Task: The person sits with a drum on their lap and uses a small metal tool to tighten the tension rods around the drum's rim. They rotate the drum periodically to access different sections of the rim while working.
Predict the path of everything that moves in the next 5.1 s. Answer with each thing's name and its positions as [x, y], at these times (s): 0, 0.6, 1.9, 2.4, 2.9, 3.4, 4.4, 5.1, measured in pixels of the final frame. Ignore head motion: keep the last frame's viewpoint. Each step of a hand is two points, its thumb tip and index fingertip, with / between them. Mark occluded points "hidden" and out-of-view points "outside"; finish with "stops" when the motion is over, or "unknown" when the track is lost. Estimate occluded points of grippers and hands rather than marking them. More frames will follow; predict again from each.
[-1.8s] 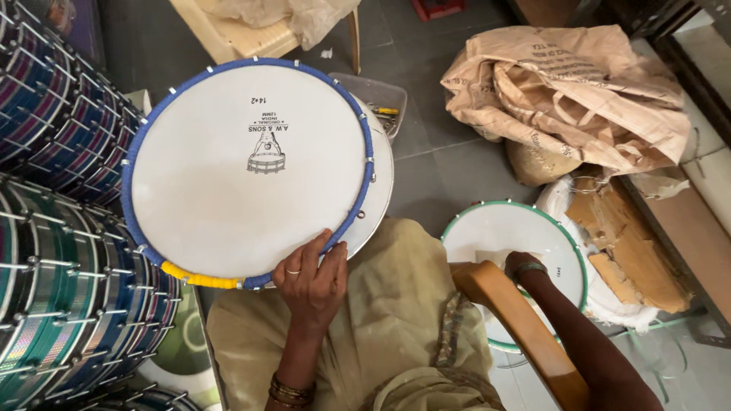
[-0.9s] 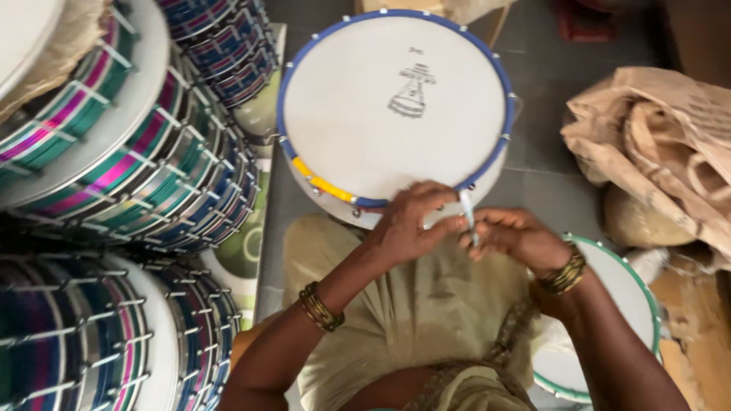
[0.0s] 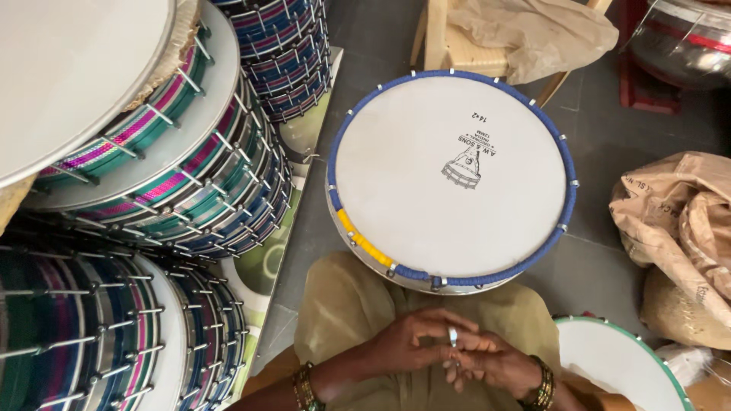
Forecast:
metal hook tension rod: [453, 341] [443, 348] [439, 333] [441, 335] [442, 337] [440, 333] [437, 331] [453, 325]
left hand: [452, 355]/[466, 338] [459, 363]/[459, 350] [448, 346]/[450, 334] [451, 342]/[450, 334] [452, 349]/[447, 337] [450, 347]/[451, 334] [452, 344]/[443, 337] [448, 336]/[448, 322]
right hand: [460, 356]/[451, 363] [458, 364]/[447, 367] [462, 360]/[453, 360] [452, 364]/[452, 349] [448, 370]/[451, 351] [459, 368]/[454, 363] [452, 371]/[450, 364] [462, 356]/[450, 336]

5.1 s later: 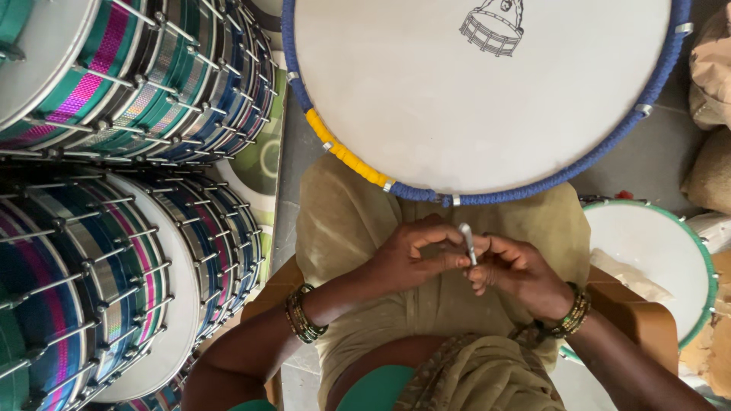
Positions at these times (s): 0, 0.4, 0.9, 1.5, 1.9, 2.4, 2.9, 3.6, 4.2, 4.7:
metal hook tension rod: [469, 244] [465, 236] [455, 230] [463, 231] [464, 234] [462, 227] [458, 235] [454, 230] [471, 255] [487, 238]
small metal nut: hidden hidden hidden [480, 257] hidden hidden hidden [509, 239] [490, 243] hidden
left hand: [463, 263]/[464, 246] [465, 262]/[474, 246] [467, 254]/[471, 242] [469, 252]/[477, 240] [470, 253]/[470, 239] [465, 250]/[475, 234] [470, 259]/[473, 244] [466, 248]/[468, 242] [475, 272]/[470, 258] [469, 264]/[480, 247]
right hand: [477, 273]/[464, 251] [478, 276]/[466, 266] [485, 266]/[468, 260] [482, 270]/[469, 248] [479, 266]/[474, 260] [485, 257]/[468, 258] [481, 270]/[469, 261] [494, 252]/[484, 239] [484, 249]/[486, 242] [488, 246]/[478, 235]

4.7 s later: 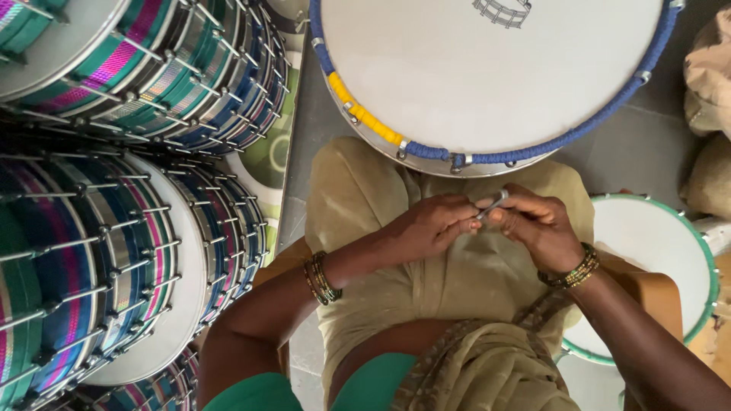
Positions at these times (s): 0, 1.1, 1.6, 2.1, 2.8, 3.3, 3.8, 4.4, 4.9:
blue-rimmed drum with white head: [493, 23] [493, 23] [493, 23] [493, 23] [493, 23] [512, 13] [520, 6] [526, 9] [512, 11]
metal hook tension rod: [492, 205] [532, 151] [540, 155] [536, 144] [535, 151] hidden hidden [534, 156] [534, 154]
left hand: [476, 227]/[486, 212] [500, 145]/[535, 132] [535, 168]/[548, 146] [532, 156]/[532, 140] [550, 158]/[542, 142] [557, 154]/[545, 144] [565, 151]/[548, 141] [566, 153]/[552, 141] [558, 152]/[541, 140]
right hand: [494, 216]/[484, 206] [537, 157]/[543, 147] [537, 156]/[541, 155] [504, 189]/[501, 170] [511, 176]/[506, 165] [512, 171]/[504, 155] [506, 162]/[486, 156] [505, 160]/[482, 155] [517, 156]/[487, 152]

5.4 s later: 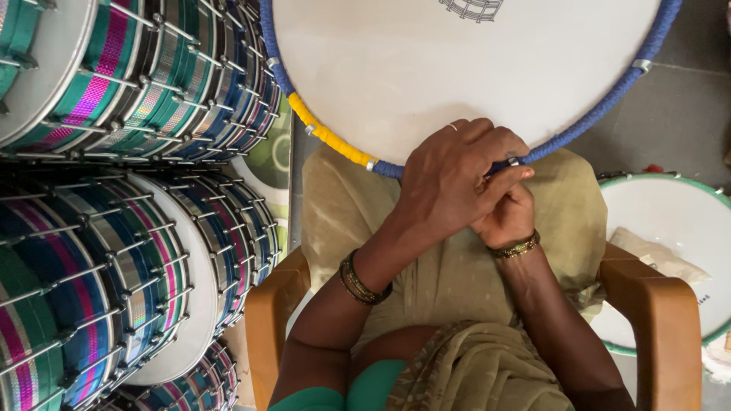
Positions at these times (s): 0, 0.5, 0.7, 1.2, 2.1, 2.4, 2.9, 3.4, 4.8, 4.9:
left hand: [530, 174]/[517, 152] [532, 176]/[513, 159] [529, 177]/[512, 161] [527, 178]/[510, 163] [522, 178]/[508, 165] [519, 179]/[505, 164] [526, 184]/[512, 173] [529, 192]/[512, 183] [524, 197]/[510, 188] [524, 197]/[510, 188]
right hand: [512, 165]/[481, 160] [505, 158]/[476, 158] [515, 166]/[485, 159] [505, 166]/[485, 157] [506, 167]/[477, 164] [501, 162]/[472, 167] [485, 178]/[498, 162] [494, 181]/[487, 172] [503, 183]/[486, 185] [500, 182]/[484, 185]

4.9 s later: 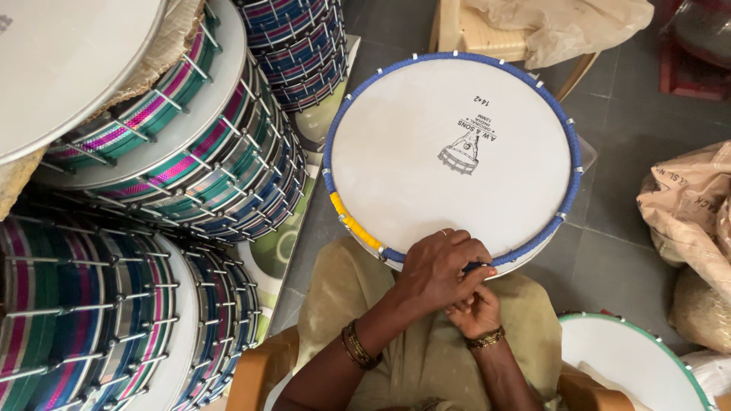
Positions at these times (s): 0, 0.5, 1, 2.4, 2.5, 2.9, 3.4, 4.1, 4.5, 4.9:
right hand: [478, 280]/[464, 280] [485, 276]/[464, 281] [498, 275]/[464, 284] [486, 272]/[460, 279] [492, 274]/[459, 280] [477, 277]/[462, 285] stops

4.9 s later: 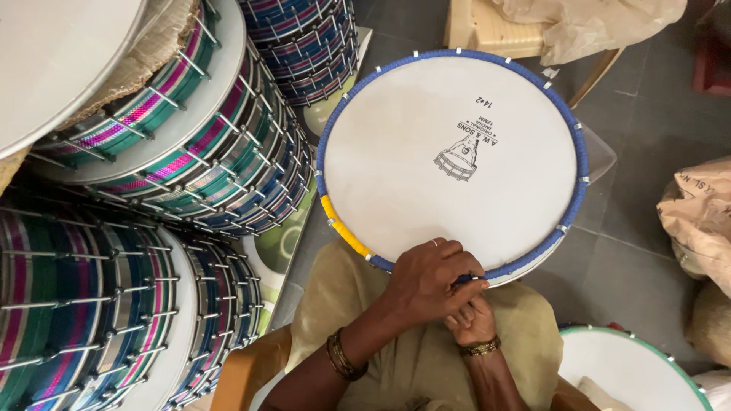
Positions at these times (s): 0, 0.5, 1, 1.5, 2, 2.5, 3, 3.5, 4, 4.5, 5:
blue-rimmed drum with white head: [451, 166] [445, 166] [432, 171] [443, 176] [473, 177] [476, 179] [464, 173] [462, 177] [459, 185] [448, 187] [446, 195]
metal hook tension rod: [474, 277] [475, 274] [468, 281] [459, 291] [449, 292] [439, 293] stops
metal hook tension rod: hidden hidden hidden hidden hidden hidden hidden outside outside outside [633, 359]
left hand: [481, 286]/[472, 277] [478, 285]/[470, 278] [477, 289]/[467, 277] [466, 296]/[456, 287] [469, 293]/[458, 288] [461, 284]/[457, 285] [448, 275]/[438, 278] [449, 276]/[443, 278] [454, 275]/[442, 278] [448, 269]/[432, 274] [457, 277]/[438, 273]
right hand: [474, 286]/[460, 290] [469, 276]/[458, 279] [461, 271]/[447, 255] [548, 355]/[544, 343] [640, 389]/[643, 390] [579, 407]/[573, 404] outside/[595, 407] outside/[570, 410] outside [623, 393]/[630, 401] [640, 361]/[633, 351]

